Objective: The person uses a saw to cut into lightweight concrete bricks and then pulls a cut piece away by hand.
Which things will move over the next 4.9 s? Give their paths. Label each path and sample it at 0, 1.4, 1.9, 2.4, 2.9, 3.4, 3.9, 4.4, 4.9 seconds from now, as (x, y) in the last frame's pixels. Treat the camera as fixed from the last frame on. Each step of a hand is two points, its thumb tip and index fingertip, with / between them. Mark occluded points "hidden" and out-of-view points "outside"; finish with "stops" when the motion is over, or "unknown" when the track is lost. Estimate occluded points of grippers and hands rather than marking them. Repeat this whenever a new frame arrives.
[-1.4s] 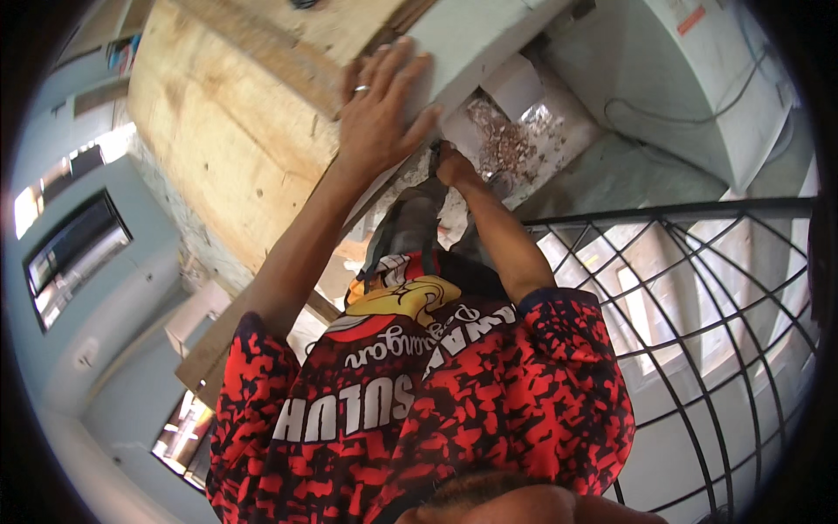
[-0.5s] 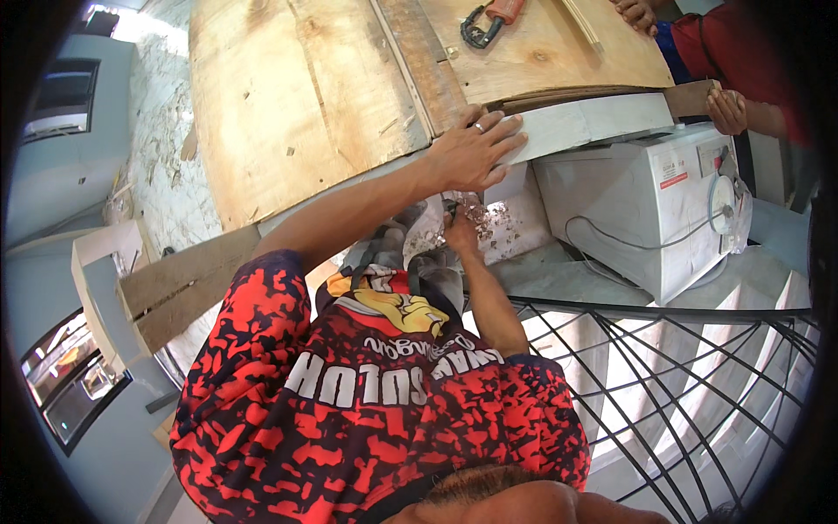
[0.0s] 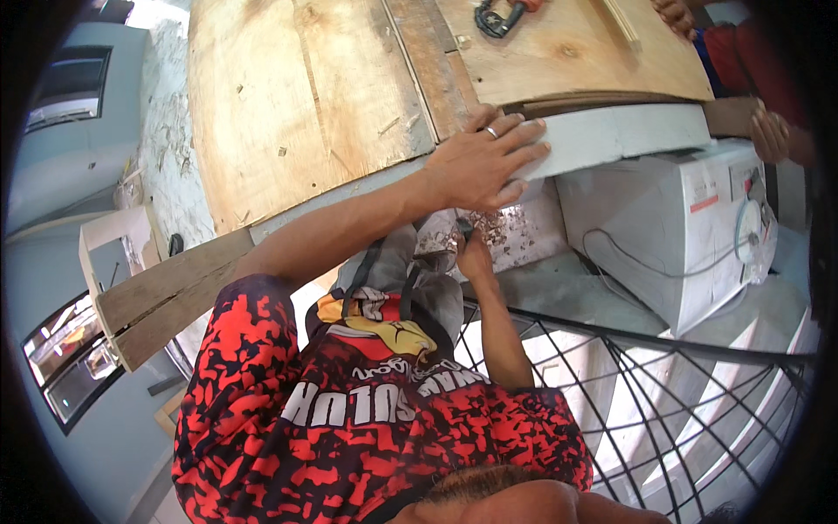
hand saw with teal and black handle: (463, 228) hidden (459, 194) (467, 220) (460, 225) (453, 234) (458, 245) (463, 238) (461, 226)
left hand: (523, 184)/(546, 146) (565, 198)/(591, 160) (550, 189)/(567, 139) (451, 239)/(456, 234) (470, 216)/(476, 206) (453, 217)/(459, 204) (446, 244)/(472, 224) (458, 234)/(473, 218) (464, 221)/(475, 206)
right hand: (460, 234)/(473, 228) (464, 220)/(471, 211) (451, 203)/(471, 190) (458, 200)/(466, 182) (460, 234)/(468, 208) (438, 225)/(447, 216) (445, 229)/(453, 225) (457, 223)/(463, 220) (455, 217)/(462, 213)

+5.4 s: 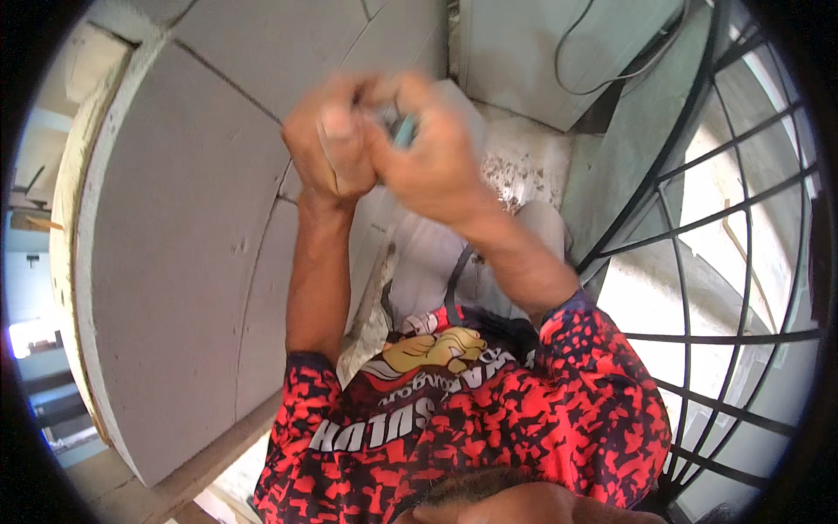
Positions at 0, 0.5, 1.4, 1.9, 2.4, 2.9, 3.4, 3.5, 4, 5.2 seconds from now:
hand saw with teal and black handle: (399, 128) (443, 105) (420, 134) (419, 127) (452, 104) (431, 138) (404, 131) (504, 90) (447, 107) (413, 175)
left hand: (371, 95)/(386, 83) (398, 90)/(411, 49) (413, 105)/(405, 87) (399, 101)/(408, 83) (411, 110)/(404, 91) (420, 97)/(418, 94) (402, 98)/(395, 82) (447, 56)/(434, 34) (403, 81)/(405, 65) (403, 142)/(396, 133)
right hand: (369, 112)/(374, 94) (383, 101)/(391, 84) (397, 111)/(396, 95) (400, 110)/(396, 87) (405, 124)/(392, 91) (415, 107)/(412, 86) (389, 111)/(385, 95) (404, 89)/(400, 69) (397, 107)/(393, 85) (398, 160)/(395, 143)

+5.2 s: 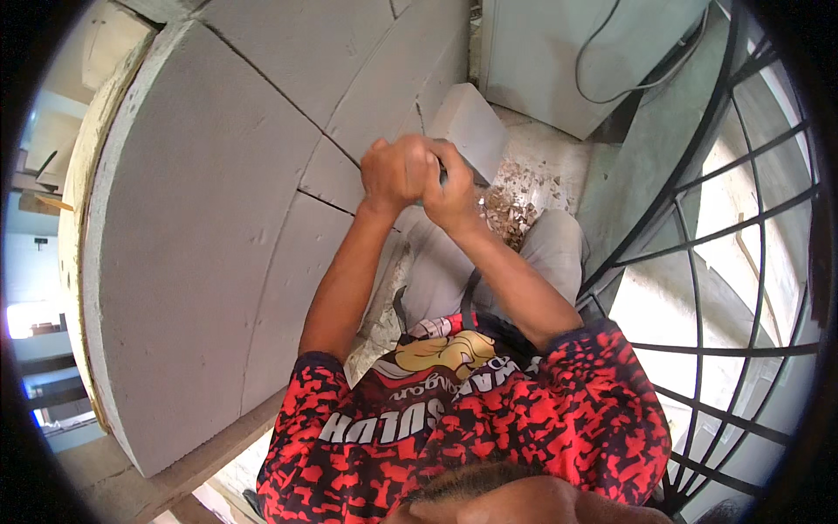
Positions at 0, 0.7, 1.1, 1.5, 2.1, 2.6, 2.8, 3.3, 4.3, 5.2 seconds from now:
hand saw with teal and black handle: (440, 170) (457, 135) (422, 149) (424, 146) (443, 130) (427, 151) (450, 105) (423, 155) (461, 125) (432, 157)
left hand: (430, 140)/(425, 132) (431, 99)/(427, 94) (401, 114)/(398, 114) (407, 117)/(396, 122) (412, 115)/(403, 114) (406, 126)/(402, 135) (405, 95)/(399, 110) (400, 127)/(396, 133) (424, 103)/(419, 106) (415, 136)/(407, 130)
right hand: (427, 155)/(424, 141) (425, 110)/(421, 90) (405, 124)/(399, 109) (412, 130)/(404, 118) (411, 115)/(398, 95) (409, 131)/(401, 115) (410, 113)/(399, 96) (407, 136)/(401, 125) (427, 112)/(415, 96) (414, 144)/(414, 136)

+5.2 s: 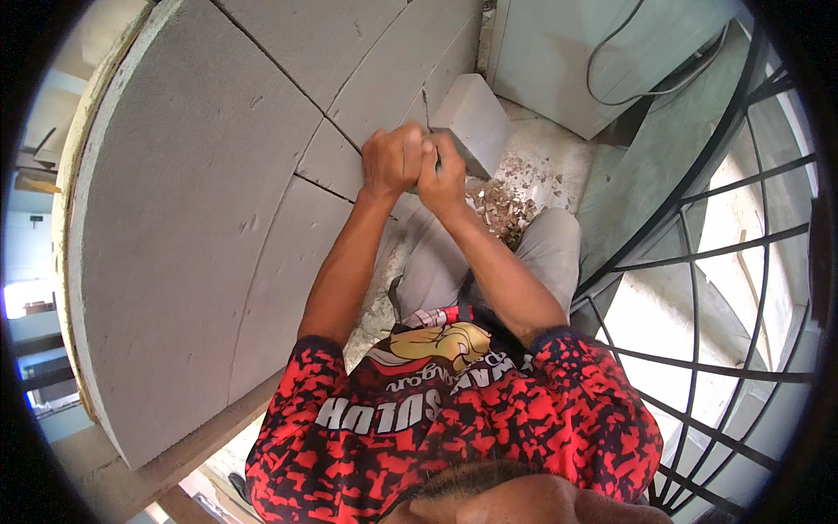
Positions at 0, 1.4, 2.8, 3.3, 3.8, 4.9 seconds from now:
hand saw with teal and black handle: (436, 161) (443, 180) (440, 141) hidden hidden hidden
left hand: (422, 138)/(415, 130) (430, 154)/(424, 142) (434, 118)/(420, 125) (421, 128)/(409, 136) (417, 120)/(406, 126) (412, 122)/(405, 133)
right hand: (420, 147)/(421, 138) (420, 176)/(416, 158) (415, 163)/(409, 138) (411, 154)/(410, 142) (405, 154)/(404, 139) (412, 146)/(404, 137)

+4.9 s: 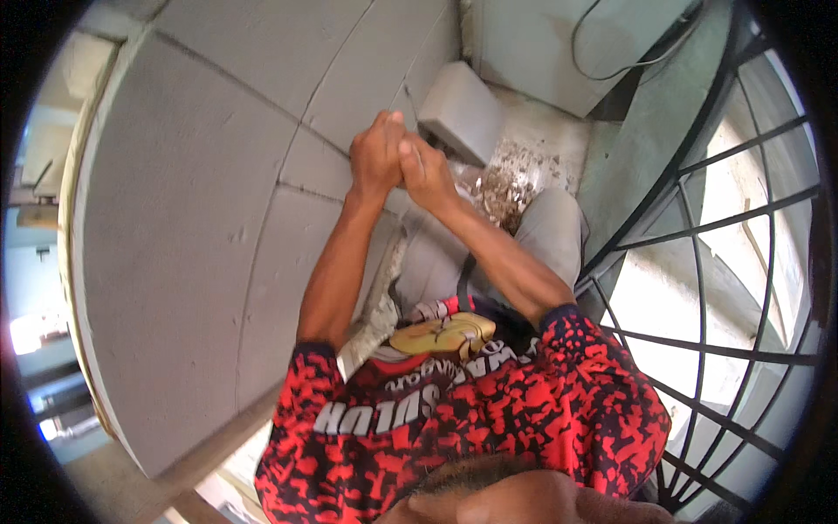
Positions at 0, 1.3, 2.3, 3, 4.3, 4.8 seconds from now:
left hand: (400, 120)/(396, 132) (406, 127)/(400, 140) (405, 141)/(400, 154) (403, 152)/(397, 164) (411, 143)/(405, 160) (352, 188)/(356, 181)
right hand: (402, 145)/(395, 136) (401, 154)/(395, 138) (404, 176)/(398, 161) (404, 181)/(395, 171) (412, 174)/(398, 169) (398, 204)/(395, 185)

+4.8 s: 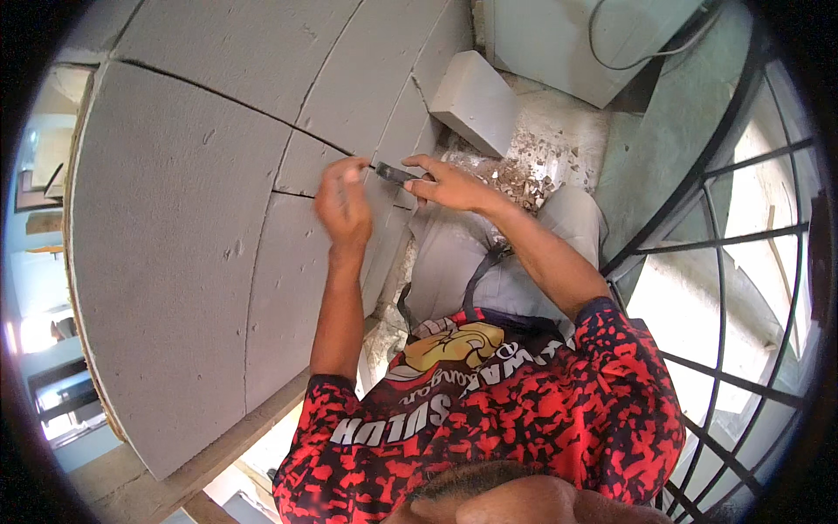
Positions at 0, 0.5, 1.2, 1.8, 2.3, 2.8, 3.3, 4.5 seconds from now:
hand saw with teal and black handle: (390, 173) (406, 181) (420, 190) (430, 194) (448, 200) (438, 190) (423, 194) (416, 186)
left hand: (358, 167)/(363, 159) (319, 186)/(319, 170) (374, 210)/(373, 205) (415, 227)/(412, 222) (417, 230)/(408, 218) (422, 228)/(412, 214) (423, 228)/(413, 214) (423, 219)/(413, 206)
right hand: (409, 186)/(407, 166) (436, 200)/(423, 176) (444, 214)/(436, 193) (467, 222)/(457, 201) (486, 222)/(478, 206) (474, 212)/(471, 199) (457, 220)/(458, 211) (429, 199)/(437, 184)

